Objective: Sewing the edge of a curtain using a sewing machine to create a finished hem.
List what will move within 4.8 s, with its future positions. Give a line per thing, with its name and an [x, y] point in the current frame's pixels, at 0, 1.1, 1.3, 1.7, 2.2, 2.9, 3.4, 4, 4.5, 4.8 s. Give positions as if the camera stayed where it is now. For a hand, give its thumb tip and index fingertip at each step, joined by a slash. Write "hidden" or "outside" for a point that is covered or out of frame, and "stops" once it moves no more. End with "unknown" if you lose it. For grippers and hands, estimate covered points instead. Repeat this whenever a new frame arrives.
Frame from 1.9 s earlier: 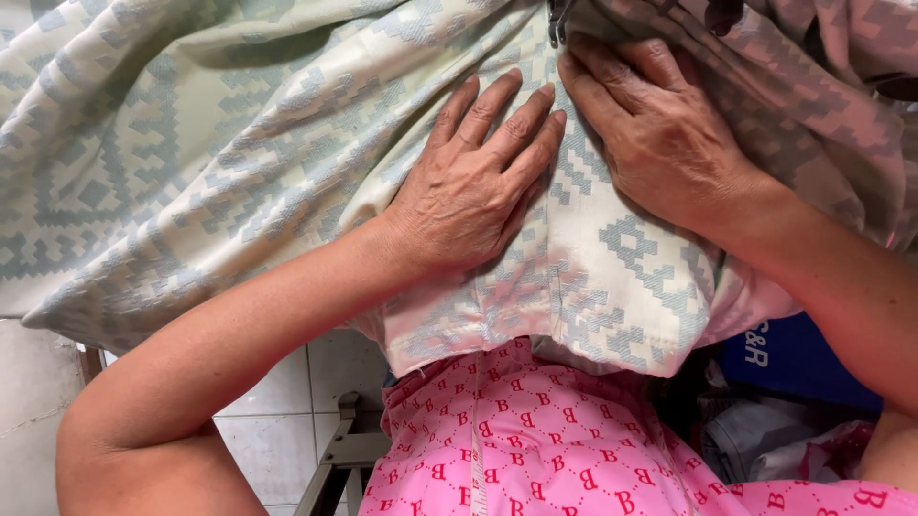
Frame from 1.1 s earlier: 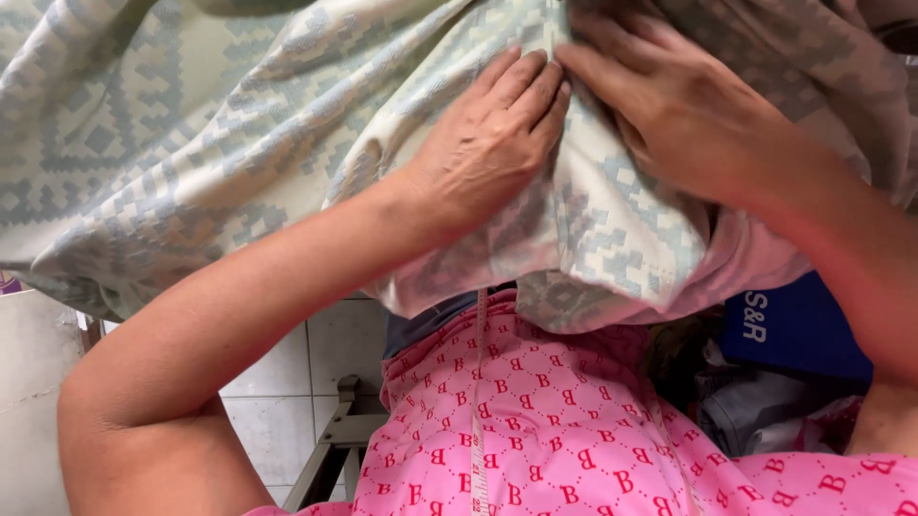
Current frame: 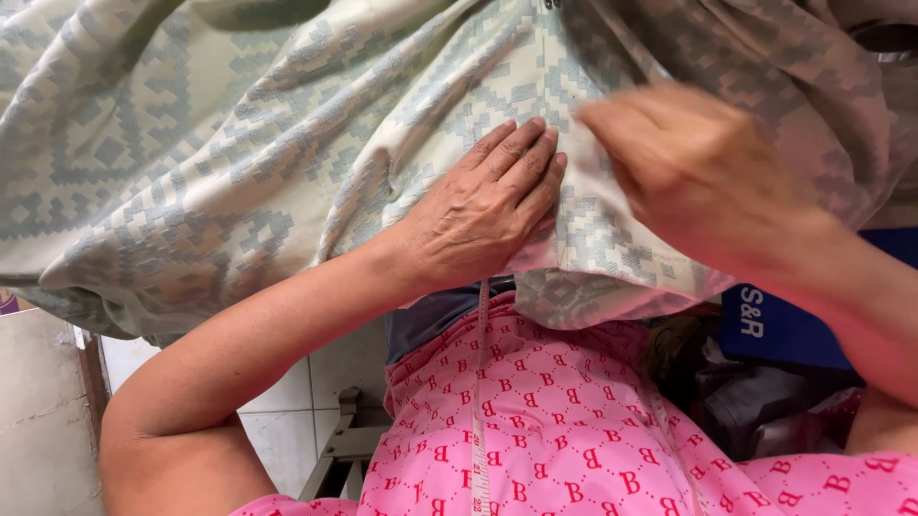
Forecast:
pale green patterned curtain: [387, 143] [402, 101] [408, 97] [396, 104] [396, 101] [396, 103] [391, 104] [396, 89] stops
left hand: [559, 207]/[563, 159] [557, 188]/[554, 121] [560, 181]/[554, 123] [557, 161]/[555, 101] [558, 141]/[557, 74] [524, 148]/[558, 104] [548, 198]/[560, 127] [555, 166]/[559, 87] [551, 155]/[552, 96] [549, 137]/[551, 78]
right hand: [596, 136]/[589, 132] [578, 106]/[557, 77] [579, 104]/[558, 77] [592, 80]/[558, 55] [602, 61]/[564, 31] [583, 100]/[554, 70] [589, 126]/[559, 83] [598, 129]/[561, 99] [601, 121]/[563, 89] [602, 108]/[562, 73]

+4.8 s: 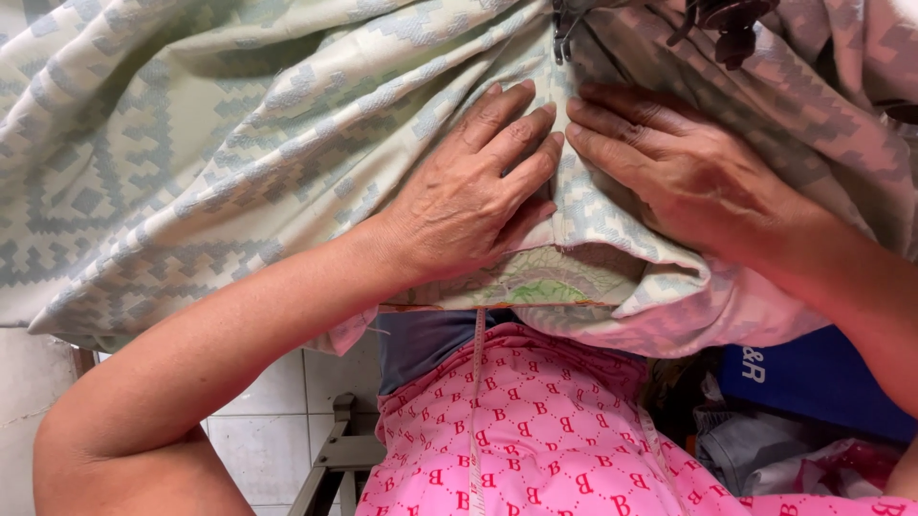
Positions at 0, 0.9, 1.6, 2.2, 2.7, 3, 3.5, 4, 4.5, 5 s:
pale green patterned curtain: [387, 142] [383, 128] [381, 133] [385, 126] [383, 124] [383, 119] [378, 117] stops
left hand: [554, 200]/[559, 141] [564, 142]/[564, 117] [552, 171]/[561, 146] [550, 173]/[561, 151] [535, 161]/[563, 136] [566, 147]/[562, 124] [564, 129]/[553, 117] [561, 131]/[571, 113] [558, 133]/[562, 126] [556, 117]/[570, 97]
right hand: [612, 167]/[571, 130] [614, 119]/[574, 92] [638, 131]/[575, 114] [605, 138]/[572, 103] [616, 127]/[580, 90] [610, 116]/[575, 81] [631, 124]/[571, 99] [635, 163]/[593, 145] [634, 155]/[586, 107] [640, 121]/[589, 76]

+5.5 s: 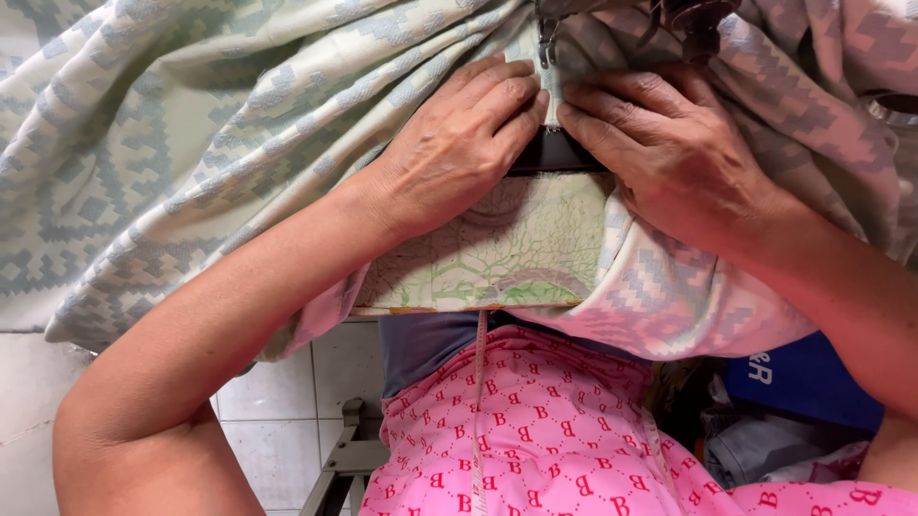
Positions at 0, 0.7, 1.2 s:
left hand: [538, 112]/[544, 98] [528, 99]/[534, 93] [527, 88]/[530, 84]
right hand: [605, 132]/[563, 111] [607, 124]/[559, 99] [607, 110]/[558, 88]

